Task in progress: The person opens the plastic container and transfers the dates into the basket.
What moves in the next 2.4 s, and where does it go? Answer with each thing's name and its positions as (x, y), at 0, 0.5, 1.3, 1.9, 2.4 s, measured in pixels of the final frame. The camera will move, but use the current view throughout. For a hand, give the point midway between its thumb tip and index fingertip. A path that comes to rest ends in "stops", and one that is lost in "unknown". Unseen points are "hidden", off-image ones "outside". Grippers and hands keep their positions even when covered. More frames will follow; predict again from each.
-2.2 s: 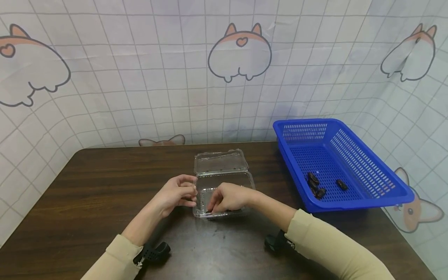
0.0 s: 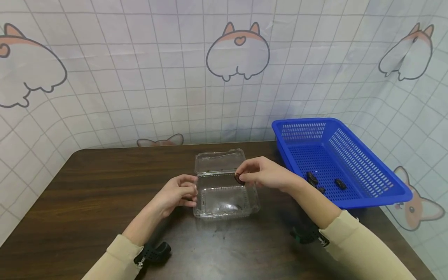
dark brown date: (239, 180) (260, 170) (296, 162) (312, 167) hidden
right hand: (237, 175) (256, 168) (293, 157) (308, 164) (311, 169)

